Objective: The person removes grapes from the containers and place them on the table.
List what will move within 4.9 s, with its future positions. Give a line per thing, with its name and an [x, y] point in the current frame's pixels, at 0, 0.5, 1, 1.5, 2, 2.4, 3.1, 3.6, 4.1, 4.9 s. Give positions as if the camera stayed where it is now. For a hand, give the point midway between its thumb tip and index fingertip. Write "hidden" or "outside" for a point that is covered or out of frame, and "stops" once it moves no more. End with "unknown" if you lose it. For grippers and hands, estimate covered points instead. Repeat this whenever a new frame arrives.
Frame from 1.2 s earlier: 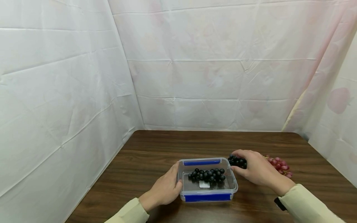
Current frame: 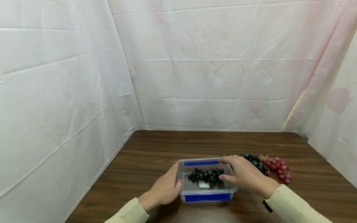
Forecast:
right hand: [217, 171] [213, 174] [210, 176] [208, 177] [207, 177] [207, 178] [207, 180] [208, 180] [208, 179] [207, 177]

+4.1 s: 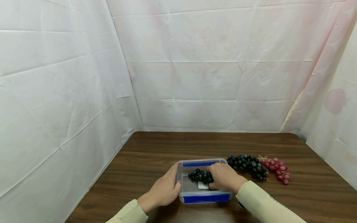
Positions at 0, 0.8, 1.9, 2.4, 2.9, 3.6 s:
black grape bunch: [207, 177] [207, 176] [207, 168] [210, 164] [216, 163] [223, 162]
right hand: [207, 180] [206, 178] [206, 171] [210, 166] [216, 165] [223, 166]

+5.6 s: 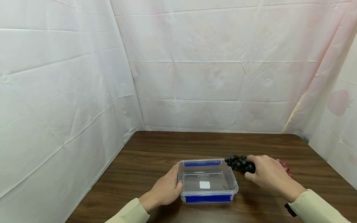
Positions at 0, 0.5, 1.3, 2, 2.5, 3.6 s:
black grape bunch: [245, 165] [249, 168] [252, 173] [252, 180] [253, 185] [258, 192]
right hand: [246, 169] [250, 171] [252, 177] [253, 184] [252, 188] [249, 182]

